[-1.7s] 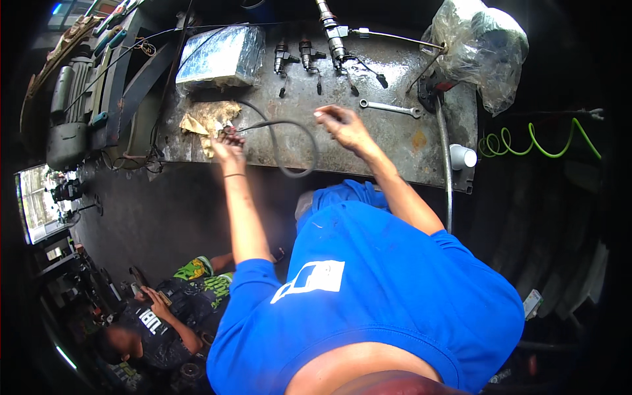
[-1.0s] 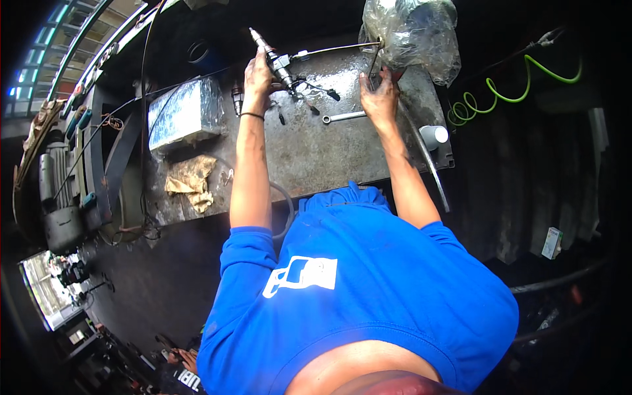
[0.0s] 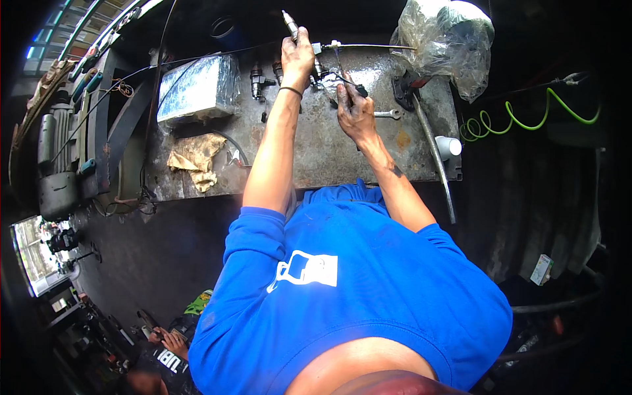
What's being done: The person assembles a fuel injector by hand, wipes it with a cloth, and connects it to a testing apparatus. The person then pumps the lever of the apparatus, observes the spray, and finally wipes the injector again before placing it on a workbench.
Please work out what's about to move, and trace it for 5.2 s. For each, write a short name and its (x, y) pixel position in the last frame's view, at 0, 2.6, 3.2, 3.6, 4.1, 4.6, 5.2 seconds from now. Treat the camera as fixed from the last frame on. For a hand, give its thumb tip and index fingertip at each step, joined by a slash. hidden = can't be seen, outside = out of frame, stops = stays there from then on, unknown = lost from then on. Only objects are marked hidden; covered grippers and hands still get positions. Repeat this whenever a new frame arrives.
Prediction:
fuel injector with wire connector: (302, 51) (309, 50) (313, 41) (309, 49) (309, 48) stops
dark metal wrench: (341, 69) (357, 46) (374, 60) (390, 73) stops
thin metal fuel pipe with nut: (373, 45) (373, 45) (373, 45) (347, 39) (352, 43) (343, 44) (338, 46)
left hand: (302, 28)/(303, 42) (311, 33)/(317, 45) (322, 43)/(321, 38) (312, 31)/(316, 42) stops
right hand: (340, 88)/(343, 77) (375, 55)/(377, 55) (354, 23)/(355, 22) (334, 43)/(345, 46) (337, 45)/(342, 39) (343, 50)/(340, 44) (337, 50)/(339, 45)

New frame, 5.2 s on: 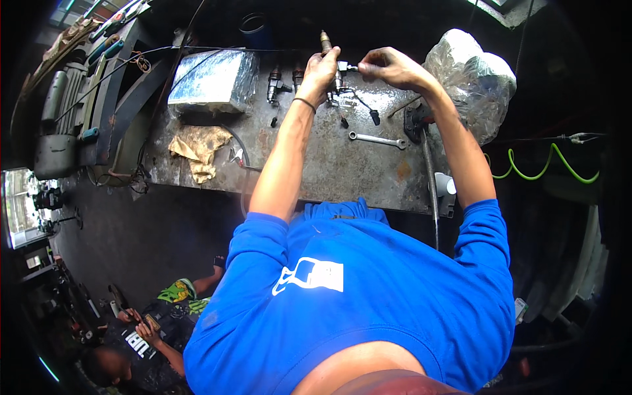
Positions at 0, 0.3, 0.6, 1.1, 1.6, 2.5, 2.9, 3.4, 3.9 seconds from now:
fuel injector with wire connector: (332, 61) (330, 62) (332, 63) (328, 65) (357, 84) (364, 90) (355, 90) hidden hidden
thin metal fuel pipe with nut: (363, 69) (375, 71) (375, 72) (382, 73) (403, 76) (403, 76) (403, 76) (403, 76) hidden
left hand: (337, 49)/(338, 61) (335, 49)/(335, 61) (336, 49)/(334, 59) (331, 52)/(328, 60) (367, 82)/(351, 82) (359, 75)/(343, 63) (324, 198)/(321, 196) (323, 335)/(330, 335) (346, 339)/(348, 337)
right hand: (361, 73)/(364, 68) (365, 73)/(365, 65) (366, 71)/(364, 59) (368, 74)/(371, 73) (414, 88)/(415, 75) (453, 183)/(453, 177) (404, 192)/(405, 183) (303, 237)/(299, 225) (200, 152)/(206, 137)

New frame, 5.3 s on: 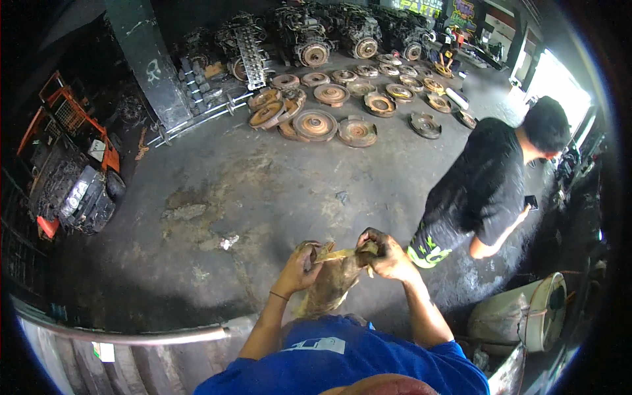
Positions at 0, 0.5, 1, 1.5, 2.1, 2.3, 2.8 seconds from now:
stained yellow rag: (334, 276) (301, 143) (323, 97) (384, 90) (441, 70) (462, 77) (506, 95)
left hand: (322, 265)/(321, 252) (301, 168)/(300, 159) (329, 95)/(330, 98) (393, 96)/(393, 94) (439, 71)/(444, 73) (465, 80)/(466, 81) (503, 94)/(506, 99)
right hand: (362, 256)/(362, 248) (326, 101)/(329, 100) (351, 73)/(357, 72) (391, 85)/(399, 85) (451, 74)/(449, 81) (467, 78)/(468, 81) (509, 97)/(508, 100)

